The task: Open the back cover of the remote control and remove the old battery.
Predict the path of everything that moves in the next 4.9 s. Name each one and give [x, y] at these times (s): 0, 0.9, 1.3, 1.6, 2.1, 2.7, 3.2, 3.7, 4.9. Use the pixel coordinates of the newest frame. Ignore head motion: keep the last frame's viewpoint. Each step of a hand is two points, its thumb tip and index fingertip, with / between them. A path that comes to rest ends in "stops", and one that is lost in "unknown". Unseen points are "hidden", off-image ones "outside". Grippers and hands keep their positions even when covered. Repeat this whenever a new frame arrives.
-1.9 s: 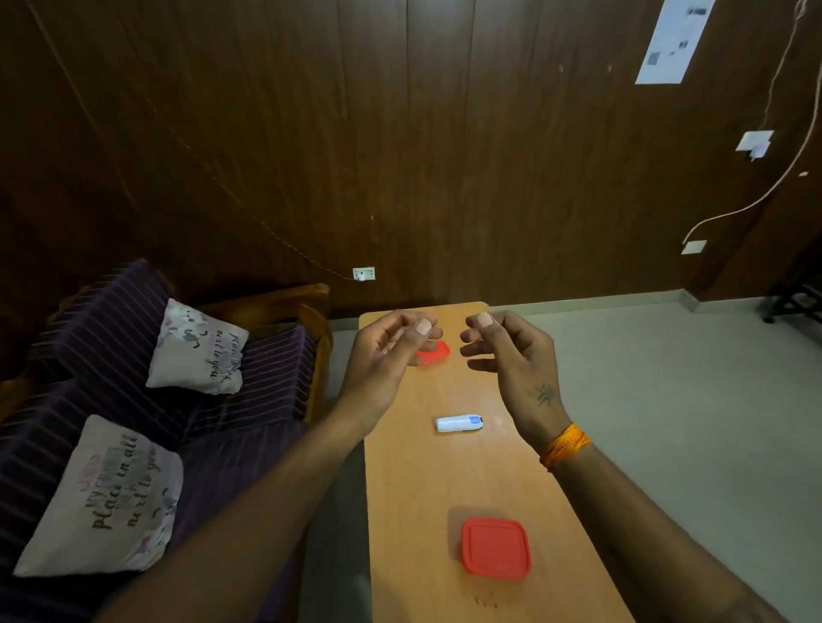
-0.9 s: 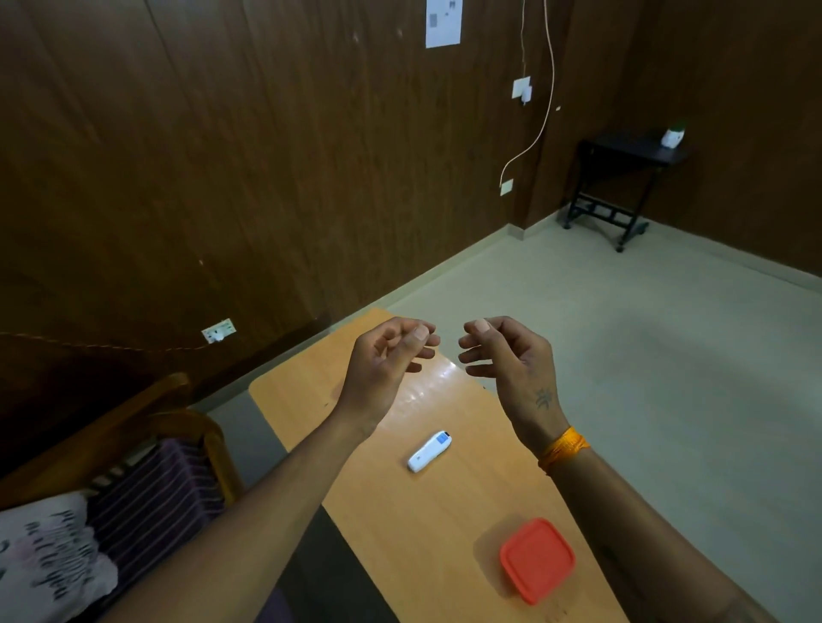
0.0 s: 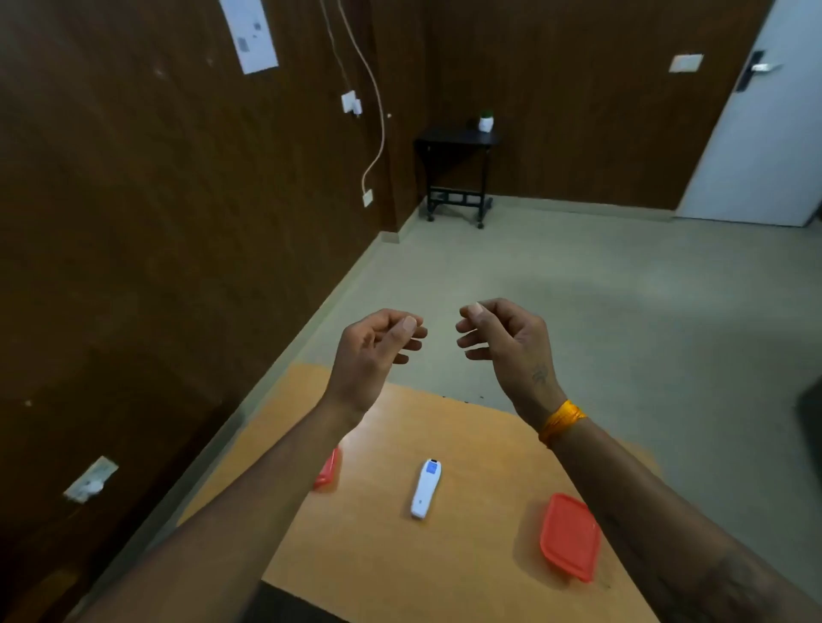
white remote control: [426, 488] [426, 488] [426, 488] [426, 488] [426, 488] [425, 486] [417, 508] [413, 549] [406, 538]
white battery cover: [421, 505] [421, 505] [421, 505] [421, 505] [421, 505] [419, 508] [411, 535] [403, 580] [399, 572]
left hand: [406, 321]/[417, 323] [391, 389]/[403, 396] [397, 448]/[403, 453] [405, 463]/[412, 473] [399, 484]/[403, 493] [409, 501]/[413, 505] [404, 519]/[408, 522] [403, 555]/[406, 561] [399, 541]/[398, 545]
right hand: [478, 306]/[466, 316] [446, 404]/[437, 410] [439, 460]/[432, 464] [439, 479]/[433, 483] [438, 498]/[432, 501] [425, 495]/[427, 502] [413, 528]/[423, 518] [407, 560]/[403, 564] [391, 572]/[410, 559]

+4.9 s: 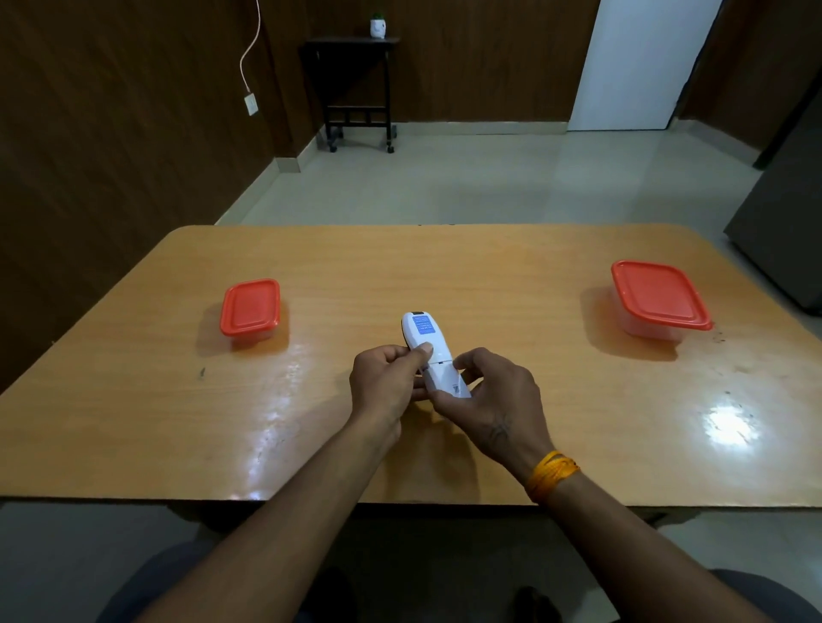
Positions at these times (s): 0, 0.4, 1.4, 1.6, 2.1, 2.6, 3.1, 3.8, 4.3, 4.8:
white remote control: [433, 353] [428, 372] [425, 376] [425, 376] [427, 377] [424, 376] [423, 378] stops
white battery cover: [447, 382] [493, 367] stops
blue battery: hidden [435, 394] hidden hidden hidden [402, 363] hidden hidden hidden hidden
blue battery: hidden [443, 392] [429, 396] [429, 396] [429, 396] [429, 396] [426, 394] [423, 396] hidden hidden
left hand: [428, 349]/[426, 360] [422, 356]/[418, 372] [425, 385]/[419, 376] [422, 385]/[420, 378] [421, 384]/[420, 375] [412, 371]/[413, 355] [410, 379]/[411, 359] [410, 381]/[416, 365] [406, 382]/[415, 383] [400, 383]/[416, 387]
right hand: [431, 386]/[457, 365] [479, 374]/[503, 357] [435, 382]/[441, 377] [433, 384]/[437, 385] [433, 383]/[437, 386] [443, 394]/[436, 383] [428, 392]/[423, 384] [428, 390]/[427, 386] [425, 388]/[422, 378] [423, 405]/[412, 394]

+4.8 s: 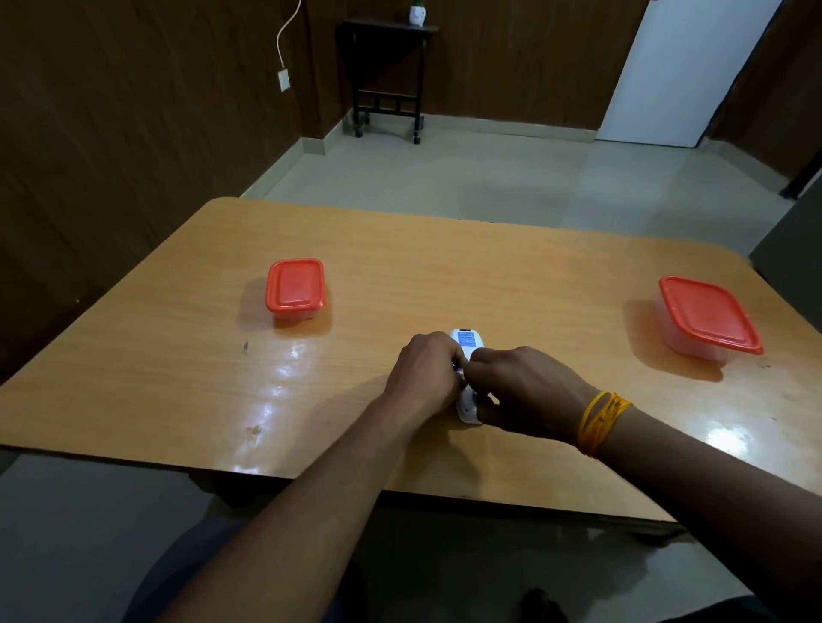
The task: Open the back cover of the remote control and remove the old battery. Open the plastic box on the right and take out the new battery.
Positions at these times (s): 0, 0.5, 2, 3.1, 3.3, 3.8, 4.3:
blue battery: hidden hidden hidden hidden hidden [539, 405] [588, 416]
blue battery: hidden hidden [475, 392] [470, 382] [480, 384] [604, 402] [617, 424]
left hand: [450, 376]/[466, 382] [461, 375]/[462, 356] [448, 376]/[462, 367] [446, 377]/[462, 369] [453, 376]/[461, 359] [540, 414]/[539, 407] [594, 412]/[585, 407]
right hand: [476, 401]/[467, 389] [477, 408]/[476, 406] [477, 384]/[477, 386] [480, 399]/[484, 399] [492, 387]/[497, 384] [615, 411]/[609, 409] [615, 423]/[621, 437]

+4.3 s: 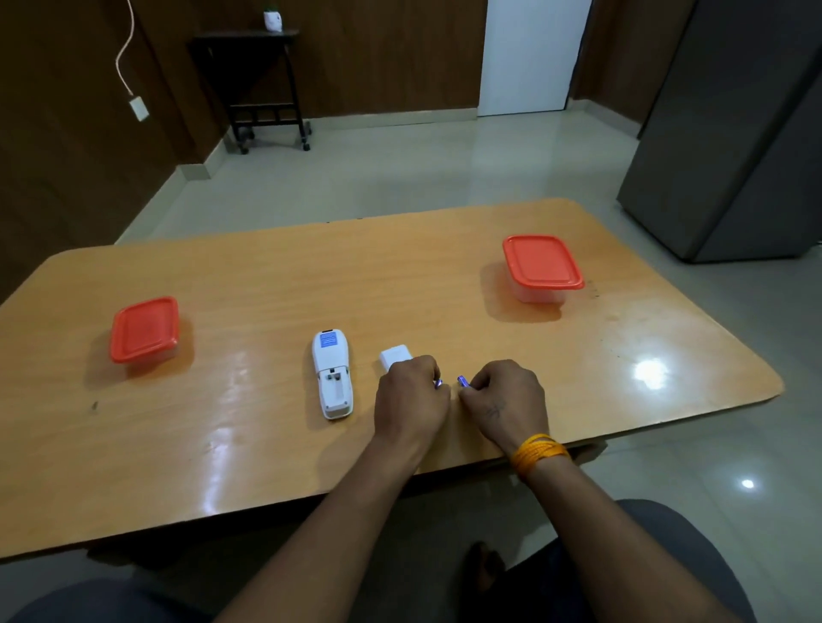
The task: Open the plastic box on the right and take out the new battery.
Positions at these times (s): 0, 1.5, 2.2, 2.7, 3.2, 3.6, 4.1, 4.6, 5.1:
large clear plastic box: [538, 288] [540, 291] [502, 298] [444, 324] [445, 314] [440, 315] [446, 302] [466, 291] [464, 300]
large red lid: [542, 262] [545, 260] [503, 270] [446, 296] [443, 279] [445, 286] [527, 276] [537, 340] [529, 346]
left hand: [442, 378]/[437, 376] [548, 297]/[518, 271] [497, 281]/[474, 272] [464, 330]/[406, 291] [471, 329]/[411, 280] [463, 329]/[408, 281] [466, 329]/[408, 282] [479, 325]/[400, 285] [475, 339]/[419, 292]
right hand: [463, 382]/[472, 393] [558, 299]/[589, 271] [534, 297]/[530, 284] [456, 320]/[460, 304] [467, 281]/[469, 290] [478, 304]/[473, 284] [551, 279]/[547, 286] [562, 320]/[573, 321] [530, 331]/[541, 320]

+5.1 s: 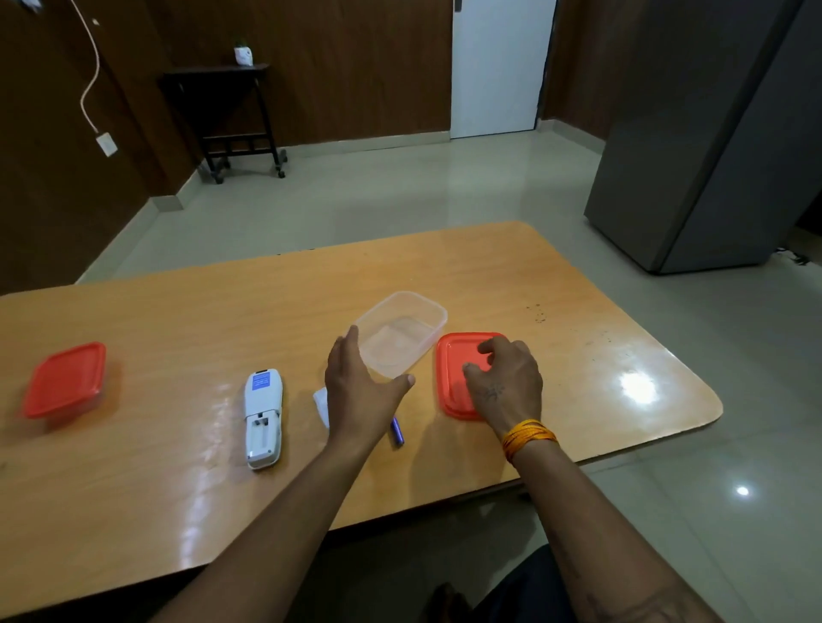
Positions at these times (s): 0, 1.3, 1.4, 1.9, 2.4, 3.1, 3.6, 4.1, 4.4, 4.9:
blue battery: hidden [374, 327] [381, 321] [381, 332] [380, 343] [380, 343] [380, 343] hidden hidden hidden
blue battery: [397, 430] [403, 320] [401, 319] [410, 340] [410, 340] hidden hidden hidden hidden hidden
large clear plastic box: [401, 334] [401, 334] [401, 334] [401, 334] [401, 334] [401, 334] [401, 334] [401, 334] [380, 356] [378, 369]
large red lid: [469, 372] [469, 372] [469, 372] [469, 372] [476, 374] [489, 316] [410, 304] [398, 321] [397, 326] [390, 319]
left hand: [409, 375]/[352, 328] [371, 338]/[365, 345] [375, 331]/[366, 334] [381, 323]/[372, 328] [470, 386]/[446, 357] [429, 315]/[444, 341] [375, 304]/[375, 303] [369, 308]/[363, 310] [367, 314]/[362, 322] [354, 324]/[355, 332]
right hand: [468, 363]/[480, 351] [401, 325]/[417, 337] [400, 323]/[417, 324] [410, 314]/[425, 321] [496, 364]/[516, 362] [516, 316]/[514, 321] [468, 296]/[461, 292] [410, 331]/[438, 328] [406, 336]/[428, 340] [418, 305]/[417, 335]

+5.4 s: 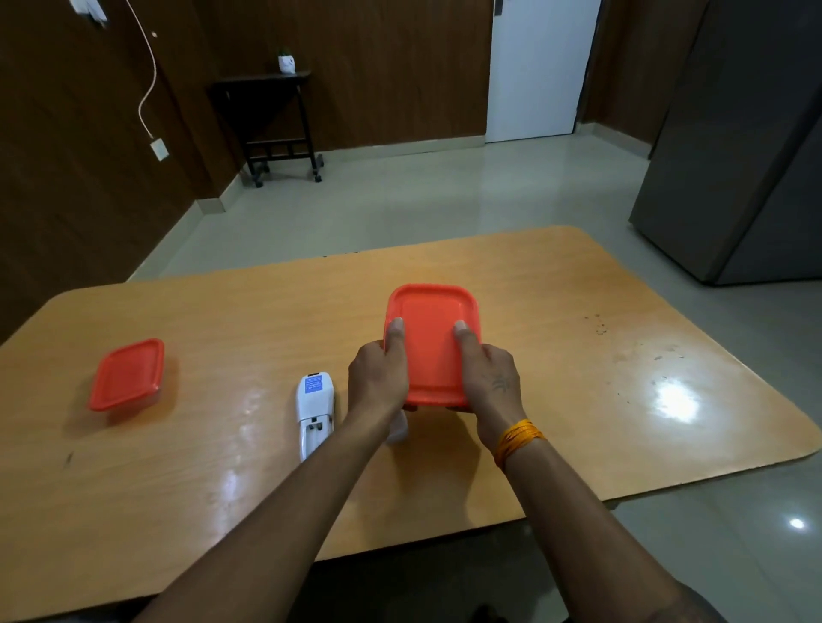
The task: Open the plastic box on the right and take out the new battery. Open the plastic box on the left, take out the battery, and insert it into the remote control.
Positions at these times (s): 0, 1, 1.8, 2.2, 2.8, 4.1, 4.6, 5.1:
large clear plastic box: hidden hidden [553, 308] [577, 261] [567, 246] [567, 246] hidden hidden
large red lid: [432, 344] [452, 362] [540, 280] [567, 242] [561, 225] [561, 225] [561, 225] hidden
small plastic box with red lid: [127, 375] [127, 375] [127, 375] [127, 375] [127, 375] [127, 375] [127, 377] [146, 375]
left hand: [394, 314]/[408, 362] [417, 352]/[407, 369] [532, 295]/[526, 291] [571, 254]/[556, 248] [564, 240]/[543, 238] [198, 380]/[211, 370] [85, 409]/[70, 401] [101, 411]/[98, 396]
right hand: [461, 316]/[450, 363] [507, 309]/[498, 358] [575, 292]/[578, 289] [598, 246]/[598, 244] [609, 237]/[608, 245] [294, 360]/[278, 373] [152, 406]/[154, 387] [159, 402]/[149, 389]

